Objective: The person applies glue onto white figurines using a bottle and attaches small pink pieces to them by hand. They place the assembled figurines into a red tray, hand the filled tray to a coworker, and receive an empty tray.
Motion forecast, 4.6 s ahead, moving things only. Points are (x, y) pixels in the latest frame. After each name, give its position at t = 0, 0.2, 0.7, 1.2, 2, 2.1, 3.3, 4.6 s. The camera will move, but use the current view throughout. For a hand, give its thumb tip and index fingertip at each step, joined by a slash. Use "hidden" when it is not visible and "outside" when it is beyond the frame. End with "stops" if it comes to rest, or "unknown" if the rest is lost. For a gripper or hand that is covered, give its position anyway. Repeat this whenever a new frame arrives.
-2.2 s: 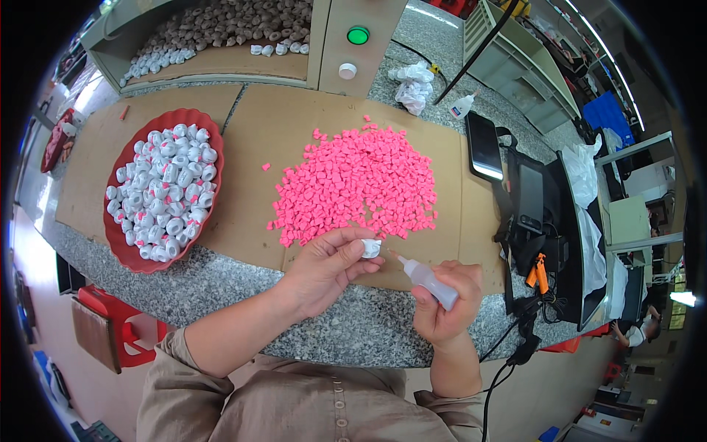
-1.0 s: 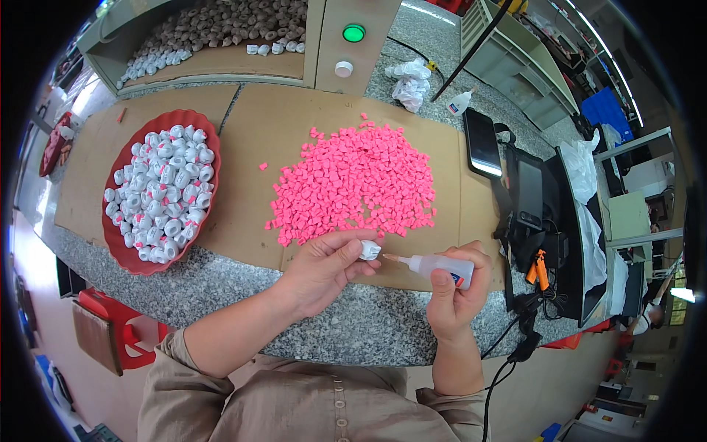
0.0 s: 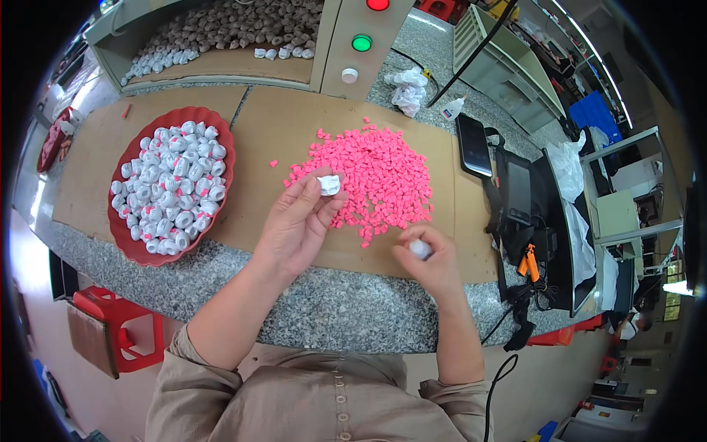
translucent glue bottle: (420, 249) (400, 243) (426, 242) (398, 250) (403, 250) (404, 252) (409, 241) (416, 239)
small white figurine: (329, 185) (322, 177) (320, 173) (325, 178) (331, 180) (333, 182) (376, 236) (378, 231)
left hand: (312, 179)/(328, 170) (302, 172)/(320, 162) (300, 169)/(319, 157) (305, 174)/(324, 163) (311, 176)/(329, 164) (314, 177)/(331, 166) (379, 240)/(389, 227) (380, 235)/(388, 228)
right hand: (399, 247)/(406, 233) (376, 247)/(379, 238) (398, 244)/(405, 248) (375, 253)/(377, 241) (389, 255)/(393, 247) (389, 254)/(394, 248) (394, 232)/(392, 231) (391, 237)/(393, 233)

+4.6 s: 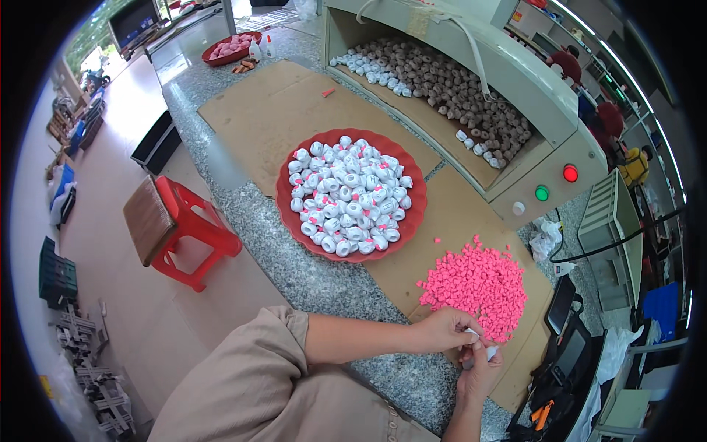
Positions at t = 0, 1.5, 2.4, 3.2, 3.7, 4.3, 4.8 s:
translucent glue bottle: (490, 352) (516, 364) (508, 353) (513, 354) (514, 345) (502, 352) (503, 351)
small white figurine: (473, 333) (416, 223) hidden hidden hidden hidden hidden
left hand: (474, 337)/(481, 335) (425, 247)/(436, 225) (449, 262)/(449, 252) (329, 107)/(327, 96) (445, 151)/(451, 122) (515, 150)/(513, 142) (538, 174)/(540, 174)
right hand: (476, 341)/(479, 340) (533, 348)/(525, 342) (513, 335)/(507, 329) (503, 339)/(505, 341) (505, 334)/(503, 338) (494, 343)/(497, 344) (494, 342)/(496, 340)

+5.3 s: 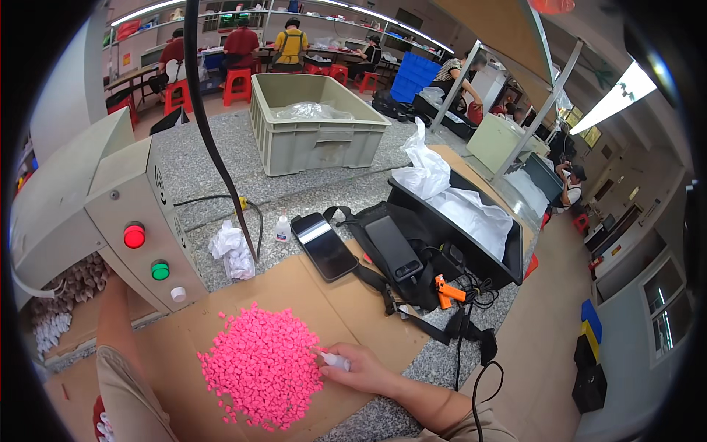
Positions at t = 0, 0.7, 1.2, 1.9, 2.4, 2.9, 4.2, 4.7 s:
translucent glue bottle: (337, 361) (335, 360) (333, 357) (346, 344) (356, 356) stops
red tray filled with white figurines: (103, 424) (103, 424) (103, 424) (103, 424) outside outside outside outside
left hand: (148, 225)/(157, 220) (117, 251)/(126, 249) (95, 258)/(105, 259) (350, 426)/(350, 414) (362, 421)/(352, 405) (361, 437)/(350, 420) (351, 441)/(345, 434) outside/(347, 435)
right hand: (324, 370)/(323, 361) (321, 368)/(321, 357) (318, 366)/(315, 357) (338, 342)/(346, 329) (189, 429)/(185, 430) outside/(170, 435) outside/(183, 436) (257, 432)/(231, 422)

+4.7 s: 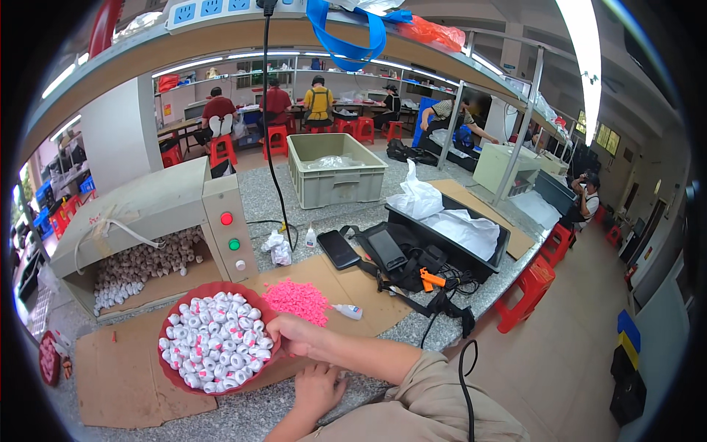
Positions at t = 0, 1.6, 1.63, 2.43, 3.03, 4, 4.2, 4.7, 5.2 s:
red tray filled with white figurines: (218, 339) (396, 180) (391, 178) (359, 162) (357, 161) (358, 145) (358, 145) hidden hidden
red tray with gold emblem: hidden (373, 114) (373, 114) (373, 114) (373, 114) (381, 224) (313, 293) (146, 401) (158, 371)
left hand: (345, 380)/(337, 372) (340, 376)/(337, 369) (340, 376)/(337, 370) (333, 370)/(332, 366) (324, 241)/(324, 242) (332, 268)/(331, 256) (249, 360)/(249, 342) (151, 440)/(147, 432) (173, 422)/(172, 419)
right hand: (271, 336)/(256, 330) (417, 197)/(414, 188) (413, 193)/(410, 185) (367, 173)/(370, 170) (364, 170)/(364, 168) (370, 166)/(367, 168) (363, 168)/(362, 168) (366, 224)/(359, 215) (361, 299)/(362, 286)

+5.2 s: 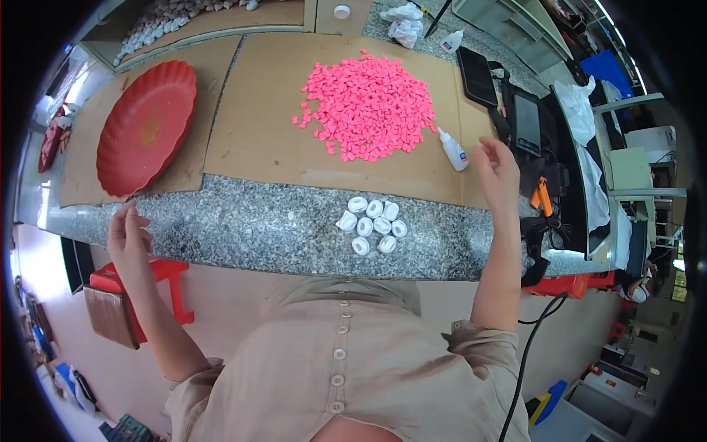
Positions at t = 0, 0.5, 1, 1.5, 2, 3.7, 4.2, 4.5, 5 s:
translucent glue bottle: (454, 151) (496, 145) (481, 122) (467, 136) (459, 144) (451, 155) (455, 150) stops
small white figurine: (347, 222) (347, 223) (384, 138) (386, 148) stops
left hand: (132, 209)/(135, 203) (348, 234)/(354, 213) (370, 128)/(383, 117) (381, 152)/(388, 132) (379, 158)/(388, 141) (379, 163)/(379, 146) stops
right hand: (476, 152)/(485, 138) (506, 138)/(493, 129) (500, 123)/(479, 115) (481, 148)/(478, 134) (457, 159)/(468, 145) (423, 175)/(457, 151) (442, 164)/(463, 149) (445, 161)/(463, 149) (444, 157)/(461, 146)

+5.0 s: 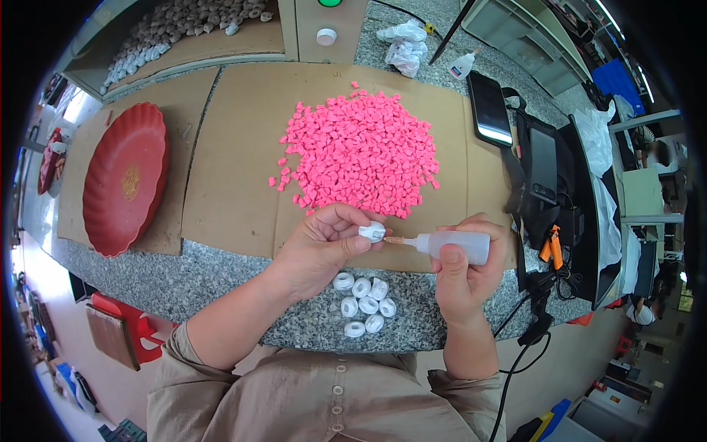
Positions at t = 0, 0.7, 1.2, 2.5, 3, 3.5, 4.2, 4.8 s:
translucent glue bottle: (454, 246) (483, 196) (484, 222) (452, 219) (411, 252) (410, 251) (412, 247) (415, 233)
small white figurine: (372, 231) (366, 225) (361, 216) (365, 224) (372, 226) (368, 233) (363, 231) (238, 225)
small pink piece: hidden hidden hidden (419, 223) (381, 234) (379, 235) hidden hidden
left hand: (367, 243)/(364, 225) (359, 232)/(360, 211) (352, 222)/(353, 201) (360, 230)/(363, 211) (369, 239)/(376, 215) (372, 241)/(377, 224) (368, 233)/(372, 223) (137, 170)/(134, 170)
right hand: (442, 244)/(465, 226) (481, 193)/(486, 183) (487, 217)/(485, 197) (432, 227)/(434, 222) (394, 233)/(391, 233) (389, 235)/(387, 235) (385, 236)/(382, 233) (419, 218)/(417, 201)

